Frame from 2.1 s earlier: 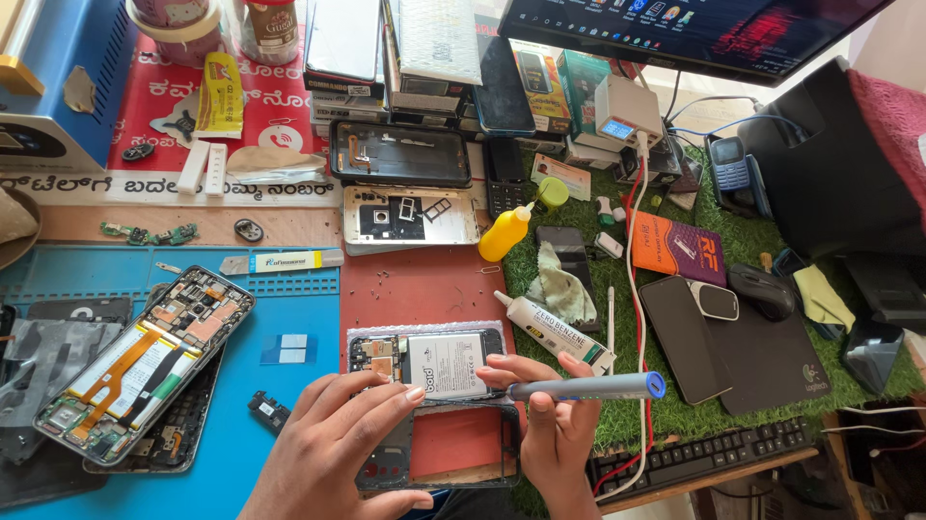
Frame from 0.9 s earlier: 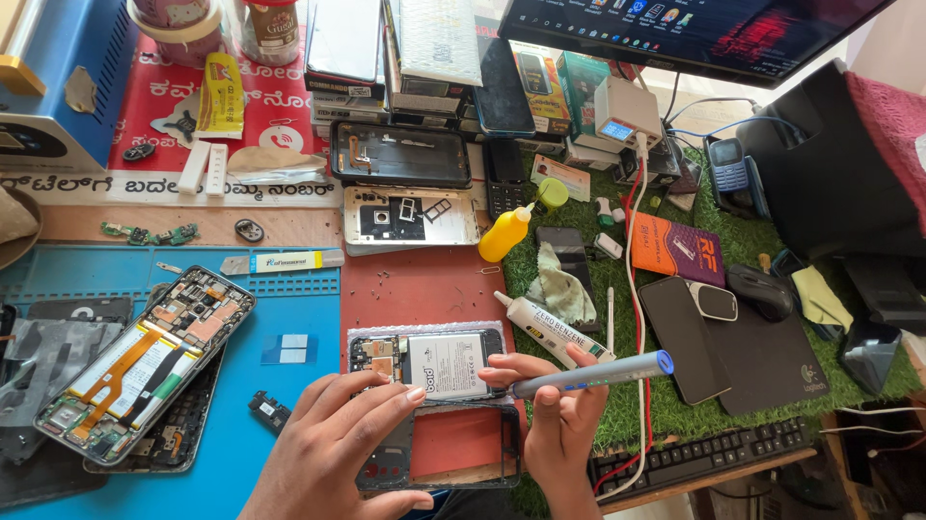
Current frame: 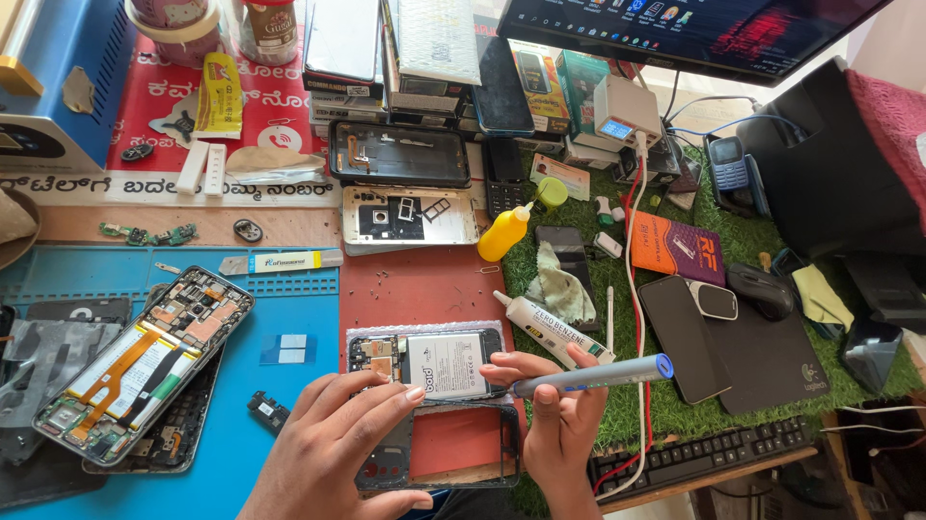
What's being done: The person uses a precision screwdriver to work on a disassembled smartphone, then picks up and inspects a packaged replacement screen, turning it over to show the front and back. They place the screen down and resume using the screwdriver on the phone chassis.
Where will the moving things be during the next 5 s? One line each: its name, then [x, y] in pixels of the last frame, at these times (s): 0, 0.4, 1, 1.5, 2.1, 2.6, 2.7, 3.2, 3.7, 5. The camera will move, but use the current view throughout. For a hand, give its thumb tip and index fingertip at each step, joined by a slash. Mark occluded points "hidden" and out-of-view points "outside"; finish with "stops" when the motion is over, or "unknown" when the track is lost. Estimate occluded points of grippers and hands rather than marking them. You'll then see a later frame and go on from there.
grey precision screwdriver with blue cap: [593, 377] [607, 380] [595, 290] [582, 282] [650, 341] [648, 319] [597, 333] [504, 377] [511, 376] [496, 378]
dark phone frame with camera cover: [437, 448] [437, 447] [435, 451] [436, 452] [429, 375] stops
left hand: [432, 499]/[415, 389] [432, 501]/[416, 388] [432, 503]/[414, 391] [432, 504]/[415, 391] [423, 425]/[396, 341] [425, 416]/[403, 311] [423, 417]/[400, 316] [383, 418]/[364, 297] [376, 425]/[369, 357] [345, 380]/[335, 386]
right hand: [547, 389]/[568, 344] [563, 391]/[583, 344] [562, 303]/[570, 263] [551, 295]/[559, 255] [629, 350]/[627, 312] [611, 347]/[604, 317] [563, 344]/[560, 351] [488, 396]/[528, 376] [483, 404]/[525, 377] [479, 408]/[523, 379]

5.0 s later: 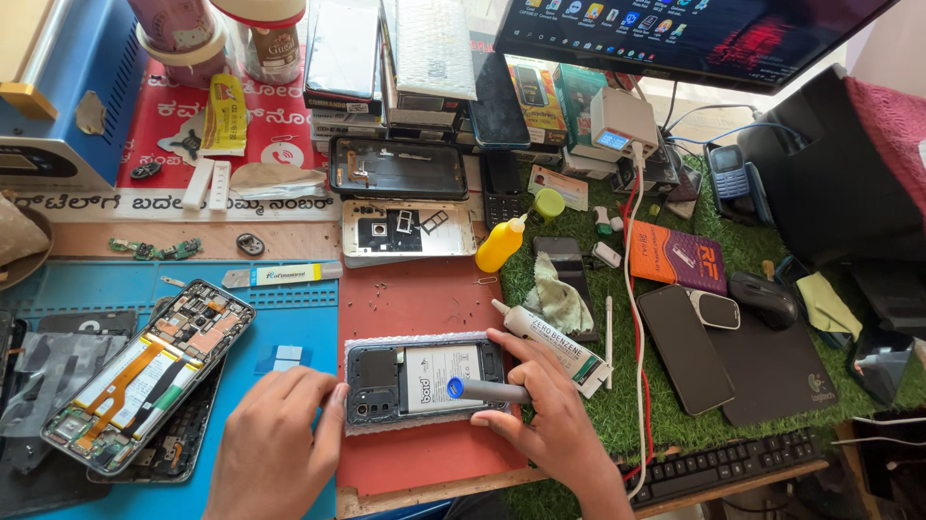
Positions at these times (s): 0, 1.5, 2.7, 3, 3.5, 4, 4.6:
grey precision screwdriver with blue cap: [491, 391] [494, 390] [502, 391] [508, 401] [497, 407] [491, 403] [490, 411]
left hand: [341, 393]/[330, 399] [337, 447]/[338, 435] [358, 432]/[352, 355] [367, 427]/[361, 351] [377, 422]/[378, 350] [371, 426]/[377, 354] [368, 427]/[373, 360]
right hand: [473, 421]/[518, 392] [475, 419]/[518, 392] [476, 424]/[518, 392] [496, 411]/[523, 393] [506, 413]/[522, 390] [500, 414]/[525, 389] [508, 410]/[525, 395]

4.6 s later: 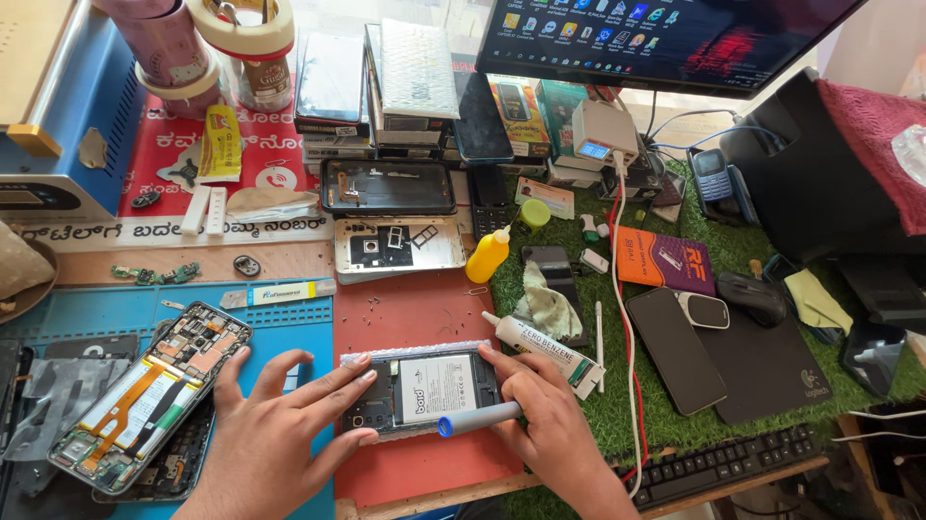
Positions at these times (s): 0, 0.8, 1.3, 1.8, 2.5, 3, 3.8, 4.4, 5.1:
grey precision screwdriver with blue cap: [483, 417] [501, 420] [494, 420] [490, 418] [477, 432] [459, 432] [562, 397] [580, 412] [614, 465]
opened smartphone with white battery: [421, 390] [418, 391] [421, 392] [424, 386] [423, 387] [422, 390] [426, 384] [438, 409] [440, 423]
dark phone frame with camera cover: [421, 390] [418, 391] [421, 392] [424, 386] [423, 387] [422, 390] [426, 384] [438, 409] [440, 423]
left hand: [365, 437]/[367, 372] [351, 437]/[347, 361] [356, 436]/[350, 363] [396, 430]/[377, 350] [424, 430]/[410, 356] [423, 428]/[413, 348] [424, 426]/[427, 333] [420, 418]/[426, 403] [426, 424]/[427, 405]
right hand: [502, 417]/[517, 401] [500, 413]/[525, 401] [511, 416]/[523, 400] [486, 412]/[519, 403] [470, 416]/[509, 408] [488, 420]/[503, 402] [530, 386]/[524, 393] [508, 406]/[541, 418] [509, 436]/[551, 446]

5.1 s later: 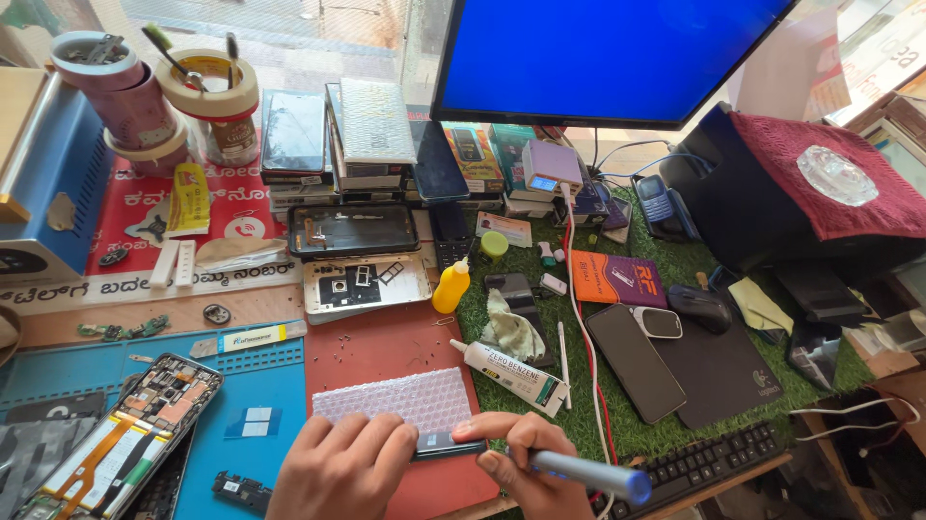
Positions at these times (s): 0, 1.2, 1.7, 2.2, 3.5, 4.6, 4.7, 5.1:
grey precision screwdriver with blue cap: [582, 471] [532, 458] [501, 479] [514, 481] [518, 488] [500, 511] [504, 499] [490, 483]
opened smartphone with white battery: [412, 449] [403, 440] [384, 453] [383, 454] [390, 459] [394, 457] [400, 441] [398, 433]
dark phone frame with camera cover: [412, 449] [403, 440] [384, 453] [383, 454] [390, 459] [394, 457] [400, 441] [398, 432]
left hand: [399, 451]/[399, 432] [405, 442]/[396, 446] [357, 467]/[354, 439] [345, 476]/[340, 445] [388, 468]/[373, 455] [343, 400]/[384, 414] [333, 413]/[385, 425] [374, 453]/[375, 427]
right hand: [481, 455]/[522, 460] [450, 440]/[489, 449] [439, 446]/[478, 457] [438, 445]/[480, 461] [439, 454]/[481, 469] [439, 460]/[483, 470] [443, 444]/[489, 458] [440, 439]/[483, 439]

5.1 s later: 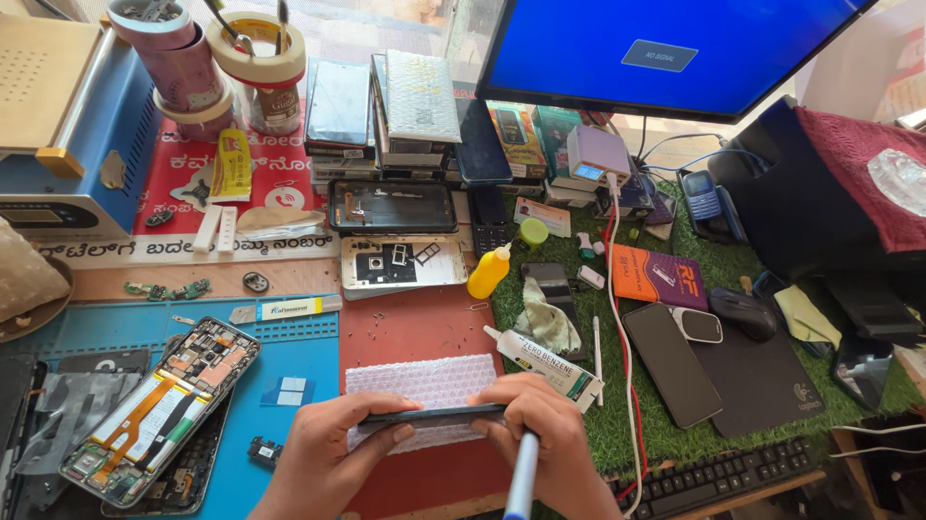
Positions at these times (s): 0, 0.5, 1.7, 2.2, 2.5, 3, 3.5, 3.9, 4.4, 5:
grey precision screwdriver with blue cap: [524, 475] [502, 485] [581, 437] [571, 427] [572, 428] [567, 423] [564, 426] [564, 427] [565, 428] [584, 418]
dark phone frame with camera cover: [433, 415] [423, 423] [439, 409] [442, 405] [444, 404] [445, 401] [443, 402] [442, 401] [444, 400] [450, 398]
left hand: [407, 432]/[410, 407] [409, 438]/[409, 417] [379, 421]/[380, 398] [442, 414]/[433, 395] [441, 412]/[432, 397] [413, 418]/[428, 395] [414, 420]/[428, 394] [414, 421]/[428, 395] [412, 421]/[428, 396] [421, 417]/[423, 394]
right hand: [474, 426]/[519, 430] [459, 427]/[504, 445] [495, 411]/[542, 428] [494, 411]/[537, 423] [493, 410]/[537, 423] [493, 406]/[534, 420] [491, 407]/[533, 421] [491, 406]/[533, 420] [493, 407]/[534, 421] [509, 400]/[540, 419]

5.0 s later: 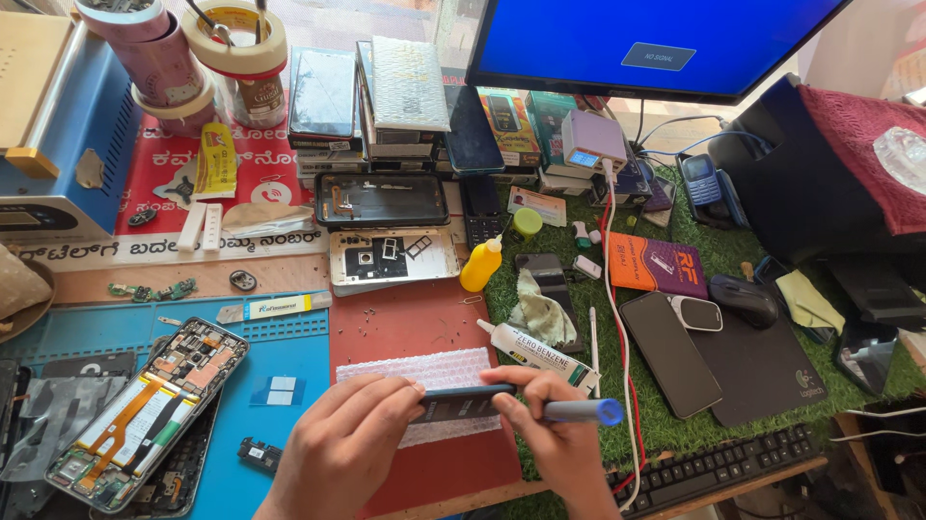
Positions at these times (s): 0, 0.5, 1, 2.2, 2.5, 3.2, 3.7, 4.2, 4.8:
grey precision screwdriver with blue cap: [579, 412] [592, 409] [630, 495] [575, 492] [573, 487] [559, 468] [602, 412] [614, 439] [591, 417]
opened smartphone with white battery: [441, 406] [438, 407] [463, 414] [454, 420] [448, 414] [439, 405] [443, 400] stops
dark phone frame with camera cover: [441, 394] [438, 398] [463, 411] [454, 419] [448, 412] [439, 403] [443, 392] [443, 395] [440, 387]
left hand: [411, 415]/[412, 393] [402, 413]/[392, 392] [414, 417]/[416, 396] [457, 429]/[450, 406] [448, 425]/[446, 406] [406, 412]/[397, 384] [406, 401]/[404, 384] stops
right hand: [502, 395]/[534, 413] [518, 409]/[548, 422] [526, 432]/[571, 457] [473, 426]/[539, 449] [470, 422]/[528, 444] [487, 415]/[534, 429] [518, 406]/[557, 419] [517, 406]/[558, 426] [517, 407]/[549, 424]

